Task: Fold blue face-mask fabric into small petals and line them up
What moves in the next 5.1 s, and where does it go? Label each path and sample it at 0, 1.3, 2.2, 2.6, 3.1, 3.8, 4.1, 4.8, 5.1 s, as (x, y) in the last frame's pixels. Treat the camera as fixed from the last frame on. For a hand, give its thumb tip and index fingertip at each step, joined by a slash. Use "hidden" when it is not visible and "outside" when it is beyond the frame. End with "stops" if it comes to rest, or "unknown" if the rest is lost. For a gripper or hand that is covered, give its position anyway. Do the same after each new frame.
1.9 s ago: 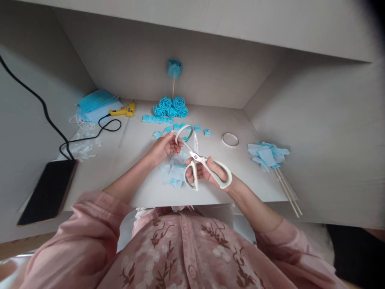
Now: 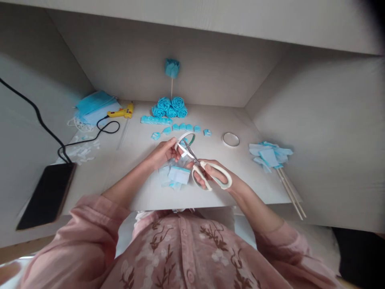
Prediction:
white tape roll: (186, 143) (189, 143) (184, 155) (178, 144) (180, 146) (186, 147) (189, 148) stops
white-handled scissors: (203, 168) (206, 167) (201, 175) (204, 172) (210, 164) (201, 167) (198, 165) stops
left hand: (177, 138)/(181, 152) (184, 149)/(182, 159) (185, 154)/(185, 162) (175, 137)/(181, 143) (178, 144)/(187, 141) (181, 144)/(185, 151) (183, 146)/(188, 155) (184, 150)/(184, 158) (184, 153)/(188, 155)
right hand: (205, 164)/(188, 169) (204, 164)/(189, 168) (198, 183)/(188, 178) (204, 186)/(187, 173) (228, 157)/(197, 161) (209, 158)/(188, 170) (206, 154)/(185, 168) stops

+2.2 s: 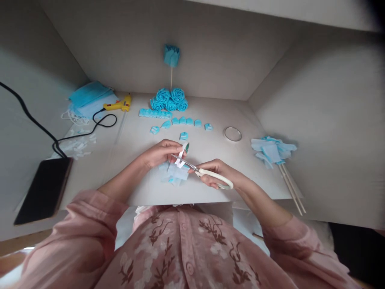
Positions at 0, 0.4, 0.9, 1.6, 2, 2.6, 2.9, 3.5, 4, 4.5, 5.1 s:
white tape roll: (184, 150) (177, 139) (180, 141) (186, 142) (189, 144) (189, 144) (189, 144) (189, 144) (184, 139) (186, 141) (189, 141)
white-handled scissors: (202, 172) (205, 169) (211, 159) (201, 162) (198, 161) (195, 160) (196, 159) (201, 161) (205, 169) (206, 169) (203, 165)
left hand: (185, 150)/(184, 158) (175, 132)/(181, 138) (178, 139)/(187, 136) (181, 139)/(185, 146) (182, 141)/(188, 150) (184, 146)/(184, 153) (184, 149)/(188, 151) (184, 148)/(184, 154) (181, 138)/(181, 141) (178, 133)/(176, 145) (180, 137)/(174, 149)
right hand: (198, 179)/(188, 174) (204, 184)/(187, 169) (231, 153)/(198, 157) (210, 154)/(188, 166) (207, 150)/(184, 164) (206, 150)/(184, 165) (206, 149)/(183, 163) (210, 149)/(190, 163) (211, 169)/(187, 171) (212, 162)/(191, 170) (210, 156)/(189, 168)

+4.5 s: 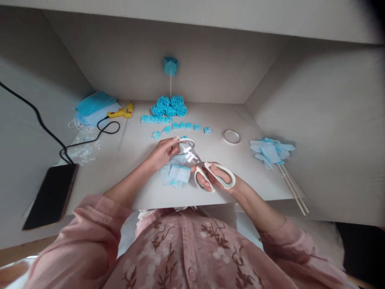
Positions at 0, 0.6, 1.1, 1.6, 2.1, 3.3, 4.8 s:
white tape roll: (186, 144) (188, 144) (189, 144) (193, 148) (190, 156) (234, 138) (234, 138)
white-handled scissors: (206, 170) (204, 167) (201, 164) (205, 172) (204, 179) (252, 177) (216, 173)
left hand: (179, 137)/(177, 149) (180, 140)/(175, 153) (182, 143)/(180, 153) (175, 136)/(185, 154) (192, 154)/(188, 161) (230, 118)/(230, 113) (183, 147)/(178, 152)
right hand: (212, 164)/(192, 172) (209, 158)/(190, 170) (207, 153)/(190, 166) (211, 163)/(195, 177) (199, 188)/(192, 188) (252, 175)/(245, 176) (184, 138)/(186, 141)

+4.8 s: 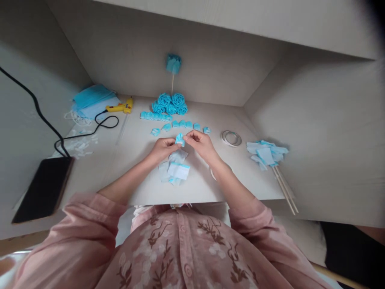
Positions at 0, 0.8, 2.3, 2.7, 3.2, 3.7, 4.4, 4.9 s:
folded blue mask-fabric petal: (180, 140) (184, 147) (183, 146) (184, 147) (186, 147) (182, 142) (180, 145) (179, 147)
right hand: (184, 135)/(186, 139) (187, 139)/(184, 131) (221, 147)/(218, 148) (199, 135)/(193, 131) (187, 136)/(186, 130) (199, 135)/(193, 136) (192, 154)/(183, 146) (189, 155)/(181, 148)

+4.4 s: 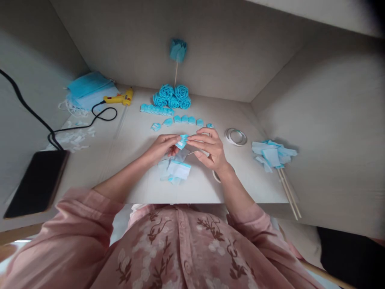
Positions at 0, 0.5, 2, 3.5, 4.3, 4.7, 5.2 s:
folded blue mask-fabric petal: (182, 142) (181, 144) (180, 144) (182, 134) (179, 135) stops
left hand: (182, 138)/(179, 147) (182, 139)/(178, 149) (182, 138)/(179, 149) (178, 132)/(180, 131) (178, 135)/(179, 137) (178, 135)/(176, 133) (178, 134)/(176, 138)
right hand: (194, 153)/(185, 145) (191, 154)/(183, 147) (193, 153)/(183, 146) (200, 138)/(185, 138) (194, 146)/(182, 138) (194, 146)/(182, 138) (201, 140)/(186, 138)

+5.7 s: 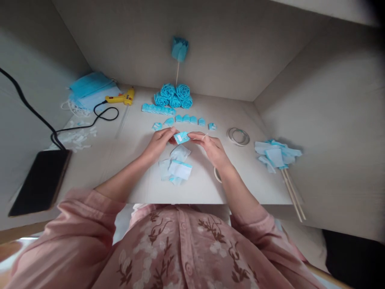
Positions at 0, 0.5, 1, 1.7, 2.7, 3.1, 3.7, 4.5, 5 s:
left hand: (176, 128)/(180, 137) (177, 131)/(179, 138) (178, 133)/(177, 136) (178, 132)/(177, 135) (181, 138)/(180, 139) (181, 137)/(179, 140) (180, 136)/(178, 138) (183, 143)/(184, 145) (183, 144)/(184, 148)
right hand: (205, 136)/(189, 136) (208, 134)/(192, 134) (207, 133)/(191, 133) (204, 135)/(187, 137) (184, 153)/(178, 138) (182, 154)/(179, 133) (202, 141)/(198, 140) (188, 144)/(186, 143) (191, 144)/(188, 147)

